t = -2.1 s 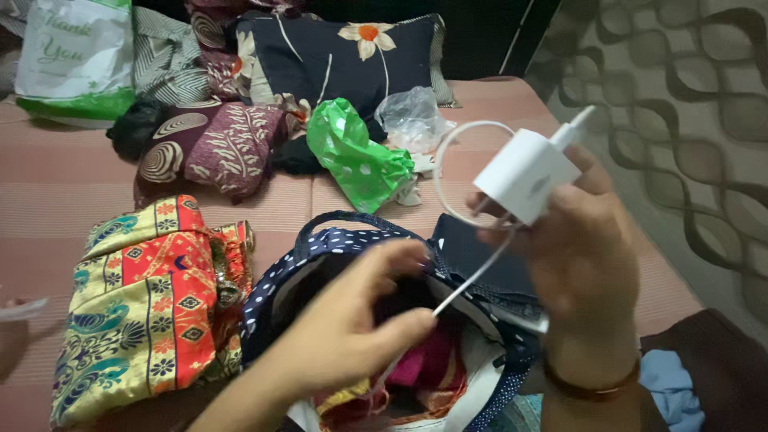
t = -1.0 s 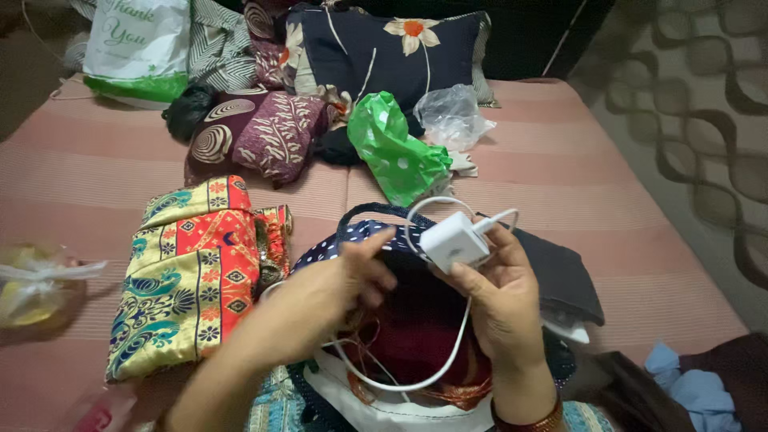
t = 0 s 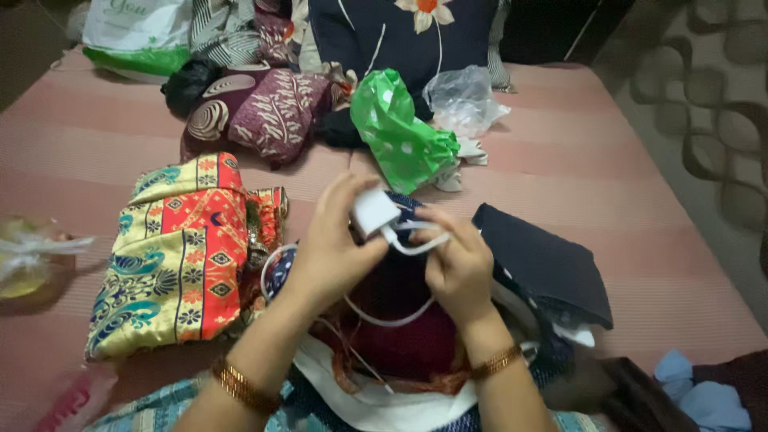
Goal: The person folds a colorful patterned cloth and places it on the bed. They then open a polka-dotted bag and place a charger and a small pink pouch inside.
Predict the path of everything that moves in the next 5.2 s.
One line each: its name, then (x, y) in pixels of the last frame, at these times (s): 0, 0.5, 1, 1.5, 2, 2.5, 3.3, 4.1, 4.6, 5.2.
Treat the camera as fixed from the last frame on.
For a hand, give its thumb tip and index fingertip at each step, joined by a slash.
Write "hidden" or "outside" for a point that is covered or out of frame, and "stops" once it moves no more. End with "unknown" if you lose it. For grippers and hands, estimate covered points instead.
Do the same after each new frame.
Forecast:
white charger with cable: (376, 212) (433, 230) (331, 204) (310, 233) (367, 263) (354, 259) (378, 298) (408, 344) (367, 293) (324, 240)
left hand: (383, 232)/(371, 174) (420, 269)/(462, 214) (354, 238)/(284, 148) (324, 273)/(270, 184) (372, 293)/(363, 222) (367, 291)/(337, 211) (363, 333)/(367, 242) (383, 378)/(397, 270) (362, 322)/(330, 214) (322, 275)/(261, 188)
right hand: (432, 237)/(420, 231) (568, 287)/(564, 258) (444, 326)/(473, 245) (416, 340)/(406, 320) (378, 352)/(394, 287) (461, 341)/(455, 319) (396, 329)/(387, 297) (447, 277)/(434, 258) (430, 344)/(412, 312) (375, 361)/(357, 336)

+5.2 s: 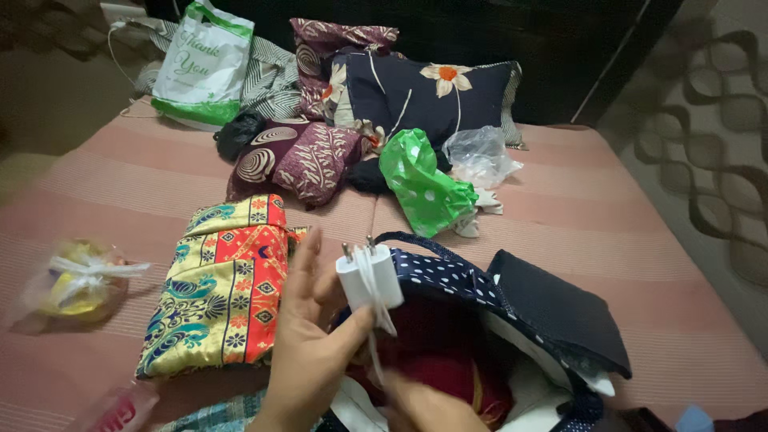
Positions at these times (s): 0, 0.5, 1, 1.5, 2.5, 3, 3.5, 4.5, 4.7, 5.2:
white charger with cable: (368, 278) (419, 382) (399, 367) (412, 332) (372, 359) (383, 356) (400, 355) (420, 377) (448, 363) (607, 336)
navy polka-dot bag: (450, 336) (450, 336) (450, 336) (450, 336) (450, 336) (450, 336) (450, 336) (450, 336) (450, 336) (456, 358)
left hand: (379, 313)/(324, 231) (399, 411)/(411, 283) (392, 387)/(393, 286) (410, 353)/(373, 262) (386, 350)/(392, 298) (404, 349)/(404, 305) (432, 376)/(420, 330) (409, 317)/(416, 283) (445, 310)/(400, 270) (510, 369)/(512, 356)
right hand: (408, 399)/(390, 373) (457, 346)/(446, 324) (469, 357)/(464, 331) (419, 375)/(409, 334) (420, 364)/(423, 324) (462, 348)/(459, 335) (430, 363)/(426, 343) (444, 357)/(431, 330) (436, 374)/(453, 299) (586, 333)/(593, 299)

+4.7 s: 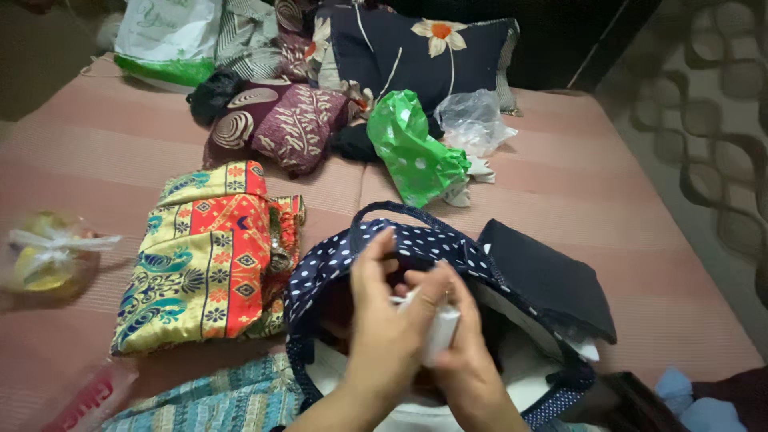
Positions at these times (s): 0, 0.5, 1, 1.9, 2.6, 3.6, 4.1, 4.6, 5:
white charger with cable: (437, 328) (584, 305) (556, 299) (522, 291) stops
navy polka-dot bag: (434, 324) (442, 327) (441, 312) (398, 329) (398, 329) (394, 348) (393, 367) stops
magenta cloth with gold trim: (420, 378) (420, 378) (420, 378) (387, 357) (420, 370) (287, 224) (390, 250) (381, 289) (370, 287)
red-orange thread: hidden hidden hidden hidden hidden hidden (382, 245) (391, 305) (386, 309)
left hand: (435, 278)/(389, 239) (500, 338)/(502, 325) (481, 271)/(488, 268) (358, 348)/(364, 338) (361, 349)/(387, 318) (242, 166)/(267, 155) (359, 252)/(378, 251) (378, 315)/(394, 330) (367, 320)/(390, 333)
right hand: (426, 343)/(444, 268) (577, 302)/(584, 268) (511, 291)/(516, 264) (400, 396)/(403, 326) (495, 357)/(475, 323) (336, 415)/(328, 343) (499, 272)/(466, 240) (468, 309)/(476, 309) (405, 326)/(405, 291)

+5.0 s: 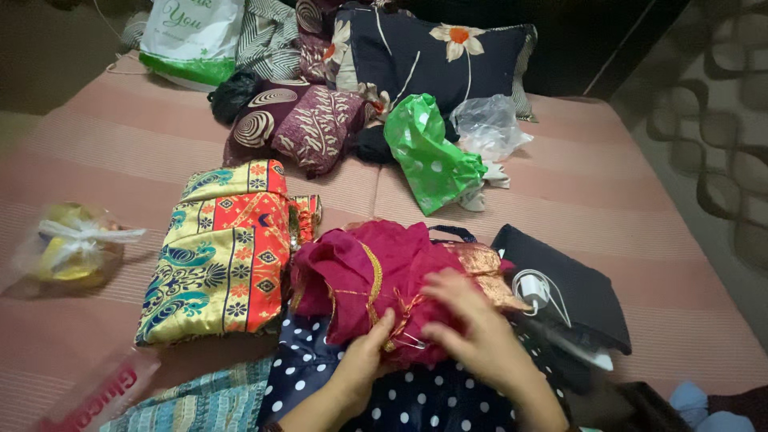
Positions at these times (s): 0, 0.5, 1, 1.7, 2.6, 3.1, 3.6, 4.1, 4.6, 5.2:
magenta cloth with gold trim: (390, 288) (421, 322) stops
red-orange thread: (404, 310) (408, 324) (461, 319) (463, 323) (450, 320) (460, 327) (470, 336) (471, 331) (463, 329) (428, 334)
left hand: (387, 320)/(408, 333) (362, 356)/(335, 392) (444, 328)/(447, 321) (460, 325)/(463, 312) (449, 310)/(452, 315) (459, 342)/(463, 326) (467, 352)/(462, 341) (465, 333)/(466, 324) (459, 315)/(463, 318) (415, 307)/(429, 277)
right hand: (429, 326)/(429, 292) (464, 321)/(457, 310) (515, 307)/(520, 290) (470, 328)/(478, 310) (471, 353)/(474, 350) (466, 340)/(464, 326) (473, 343)/(478, 332) (481, 327)/(481, 319) (473, 338)/(478, 323) (462, 396)/(456, 385)

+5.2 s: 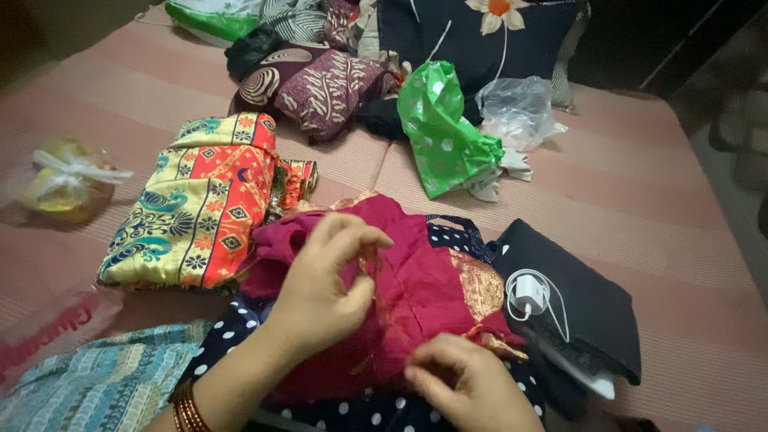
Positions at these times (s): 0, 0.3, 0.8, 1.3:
red-orange thread: (382, 306) (426, 294) (495, 339) (436, 341)
left hand: (365, 272)/(383, 240) (387, 278)/(385, 242) (394, 331)/(413, 321) (413, 328)/(424, 324)
right hand: (413, 381)/(410, 369) (498, 314)/(498, 296) (666, 343)/(685, 319) (453, 356)/(476, 298)

